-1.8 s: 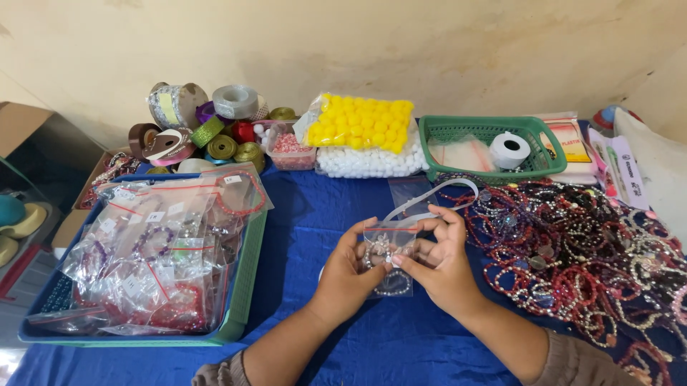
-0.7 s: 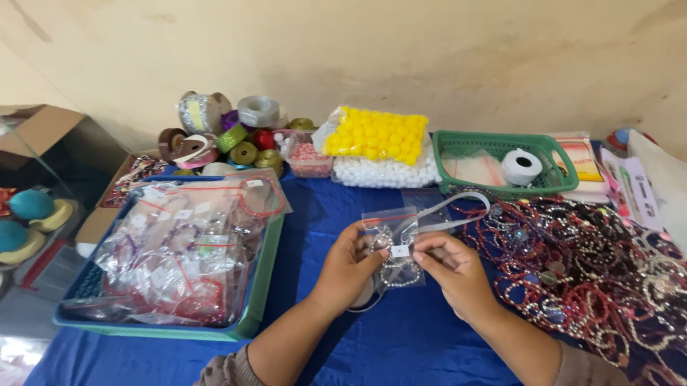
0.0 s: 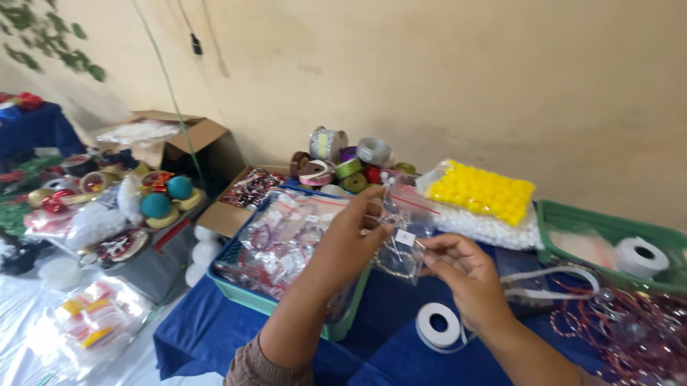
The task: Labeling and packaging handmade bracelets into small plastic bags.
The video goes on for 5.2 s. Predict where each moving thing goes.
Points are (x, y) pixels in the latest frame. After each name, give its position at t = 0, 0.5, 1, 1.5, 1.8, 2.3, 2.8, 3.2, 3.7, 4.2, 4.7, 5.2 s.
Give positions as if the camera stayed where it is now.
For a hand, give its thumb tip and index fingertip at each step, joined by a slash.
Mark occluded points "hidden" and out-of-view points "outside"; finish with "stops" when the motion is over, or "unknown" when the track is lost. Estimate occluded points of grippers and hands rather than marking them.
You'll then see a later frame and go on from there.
small zip bag with silver bead bracelet: (403, 236) (325, 209) (322, 218) (333, 219) stops
white label roll with loose strip: (439, 325) (439, 325) (439, 325) (439, 325) (439, 325) (479, 309) (478, 318) (481, 318) (486, 327) (489, 326) (493, 323) (495, 329)
black marker with white cap: hidden hidden hidden hidden hidden (497, 319) (514, 322) (610, 353) (554, 339) (558, 330) (565, 325) (555, 328)
left hand: (392, 230)/(386, 189) (305, 204)/(294, 177) (293, 204)/(287, 184) (333, 206)/(327, 181) (436, 275)/(438, 249) (484, 340)/(487, 313) (482, 322)/(477, 316) (486, 319)/(479, 315) (491, 330)/(484, 324) (490, 331)/(484, 326) (495, 326)/(493, 323) (495, 330)/(500, 325)
right hand: (431, 256)/(426, 244) (335, 228)/(326, 211) (351, 234)/(347, 219) (421, 274)/(419, 264) (475, 298)/(472, 288) (538, 326)/(529, 307) (538, 325)/(526, 312) (547, 319)/(556, 318) (510, 324)/(518, 309) (514, 321)/(523, 307) (518, 319)/(528, 303) (510, 320)/(520, 306)

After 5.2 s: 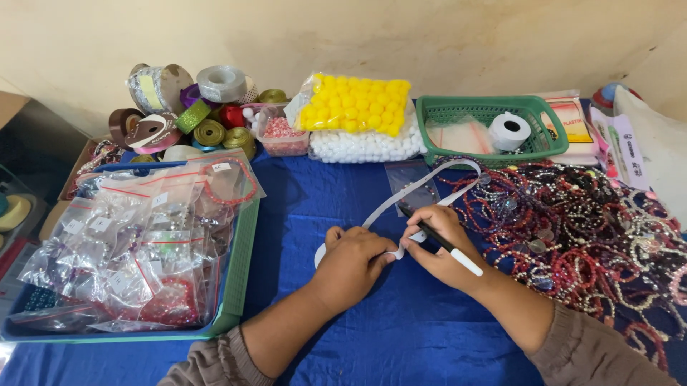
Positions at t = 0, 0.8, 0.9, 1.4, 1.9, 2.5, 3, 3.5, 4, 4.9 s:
black marker with white cap: (442, 241) (434, 246) (431, 245) (455, 225) (446, 226) (442, 228) (441, 228) (448, 226) (444, 227) (476, 214)
right hand: (405, 243)/(411, 227) (412, 246)/(410, 226) (409, 240)/(409, 223) (417, 230)/(412, 218) (412, 243)/(410, 245) (409, 247)/(407, 245) (409, 247)/(408, 244) (413, 244)/(412, 242) (410, 246)/(409, 244) (426, 207)/(422, 195)

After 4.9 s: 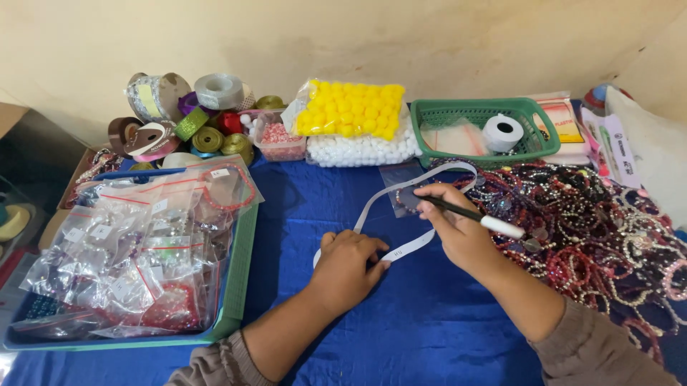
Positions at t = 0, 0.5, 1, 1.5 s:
black marker with white cap: (470, 214) (358, 201) (340, 180) (340, 180)
left hand: (386, 267)/(386, 253) (384, 272)/(383, 268) (381, 265)/(382, 264) (383, 264)/(385, 260)
right hand: (422, 209)/(417, 197) (390, 194)/(393, 192) (382, 227)/(381, 215) (390, 266)/(392, 247)

